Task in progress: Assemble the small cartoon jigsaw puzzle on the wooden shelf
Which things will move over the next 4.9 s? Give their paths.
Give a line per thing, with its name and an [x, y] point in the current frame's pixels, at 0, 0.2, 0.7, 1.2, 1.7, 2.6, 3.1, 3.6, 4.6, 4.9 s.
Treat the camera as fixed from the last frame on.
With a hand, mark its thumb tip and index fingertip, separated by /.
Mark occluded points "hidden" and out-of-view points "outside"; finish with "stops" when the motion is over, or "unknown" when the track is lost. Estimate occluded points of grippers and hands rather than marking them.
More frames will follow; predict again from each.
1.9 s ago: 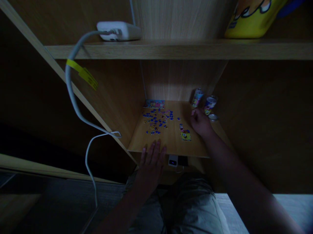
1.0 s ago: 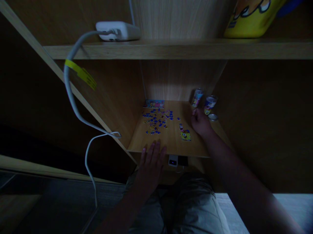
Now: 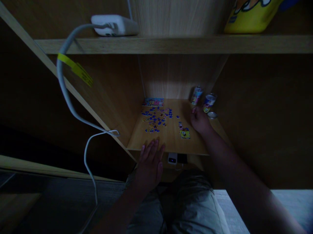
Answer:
left hand: [159, 161]/[165, 145] [159, 162]/[164, 145] [156, 164]/[163, 146] [156, 160]/[163, 146] [156, 160]/[159, 162] [159, 159]/[160, 161] stops
right hand: [191, 114]/[192, 114] [191, 114]/[192, 114] [191, 115]/[192, 114] [191, 115]/[192, 114] [190, 116]/[192, 115] [191, 116]/[191, 115] [190, 116]/[192, 115] [189, 116]/[186, 116] [180, 121]/[176, 121] [176, 122]/[173, 121]

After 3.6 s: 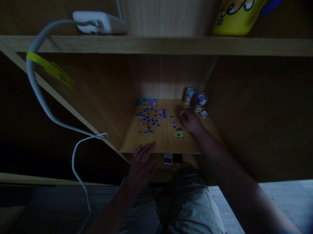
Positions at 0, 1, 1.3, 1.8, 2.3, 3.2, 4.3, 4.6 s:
small blue puzzle piece: [172, 117] [172, 117] [172, 117] [168, 125] [175, 116] [176, 121] [174, 123] [173, 123]
right hand: [182, 116]/[180, 116] [174, 121]/[170, 121] [169, 123]/[167, 121] [168, 126]/[170, 125] [176, 117]/[176, 116] [176, 122]/[177, 122] [173, 123]/[176, 123] [172, 123]/[176, 124]

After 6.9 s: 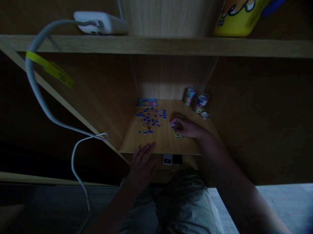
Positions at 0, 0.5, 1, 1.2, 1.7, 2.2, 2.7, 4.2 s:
left hand: [152, 162]/[155, 162] [152, 162]/[155, 162] [153, 162]/[156, 158] [152, 162]/[157, 154] [143, 139]/[144, 136] [143, 134]/[143, 134] [145, 135]/[142, 137] [148, 142]/[151, 137]
right hand: [175, 131]/[172, 126] [174, 130]/[171, 126] [176, 121]/[174, 121] [176, 120]/[175, 122] [176, 117]/[176, 122] [175, 117]/[175, 121] [173, 128]/[171, 128] [177, 120]/[175, 122]

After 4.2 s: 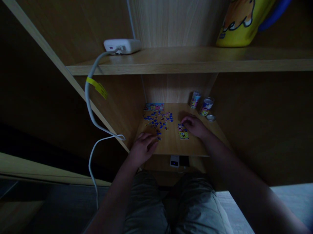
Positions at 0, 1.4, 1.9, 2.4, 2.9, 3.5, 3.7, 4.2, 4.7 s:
small multicolored puzzle piece: [158, 137] [178, 137] [179, 136] [179, 136] [179, 136] hidden hidden hidden hidden
left hand: [157, 143]/[159, 139] [176, 138]/[178, 136] [177, 136]/[179, 137] [178, 136]/[181, 137] [178, 136]/[180, 137] [177, 137]/[178, 139] [177, 137]/[178, 139] [180, 142]/[182, 141] [186, 145]/[183, 145]

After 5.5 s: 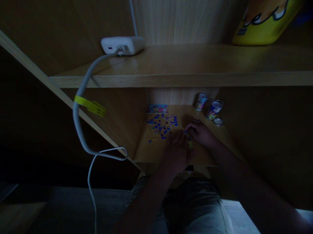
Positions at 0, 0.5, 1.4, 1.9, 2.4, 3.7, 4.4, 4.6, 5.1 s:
small blue puzzle piece: hidden hidden hidden [178, 124] [181, 127] [184, 130] stops
left hand: [195, 152]/[189, 137] [174, 142]/[178, 136] [191, 145]/[188, 136] [185, 139]/[183, 137] [182, 136]/[182, 137] [176, 140]/[184, 139] stops
right hand: [189, 129]/[186, 131] [192, 126]/[189, 127] [182, 118]/[181, 119] [180, 125]/[179, 126] [182, 126]/[182, 126] [183, 130]/[184, 129] [184, 134]/[183, 133] stops

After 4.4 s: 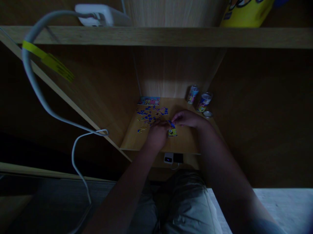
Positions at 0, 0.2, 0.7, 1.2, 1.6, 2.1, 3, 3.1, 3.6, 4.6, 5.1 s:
left hand: [165, 131]/[174, 129] [165, 131]/[174, 130] [166, 130]/[173, 130] [167, 130]/[172, 131] [167, 130]/[172, 131] [168, 130]/[172, 131] [168, 131]/[172, 131] [168, 130]/[172, 131] [167, 130]/[171, 130] [167, 128]/[170, 128] [160, 130]/[162, 130]
right hand: [172, 125]/[172, 124] [173, 124]/[171, 123] [172, 126]/[172, 124] [172, 126]/[173, 125] [172, 125]/[173, 125] [172, 127]/[173, 125] [172, 126]/[172, 125] [172, 126]/[172, 125] [173, 123]/[172, 124] [170, 114]/[166, 114] [172, 113]/[167, 112]

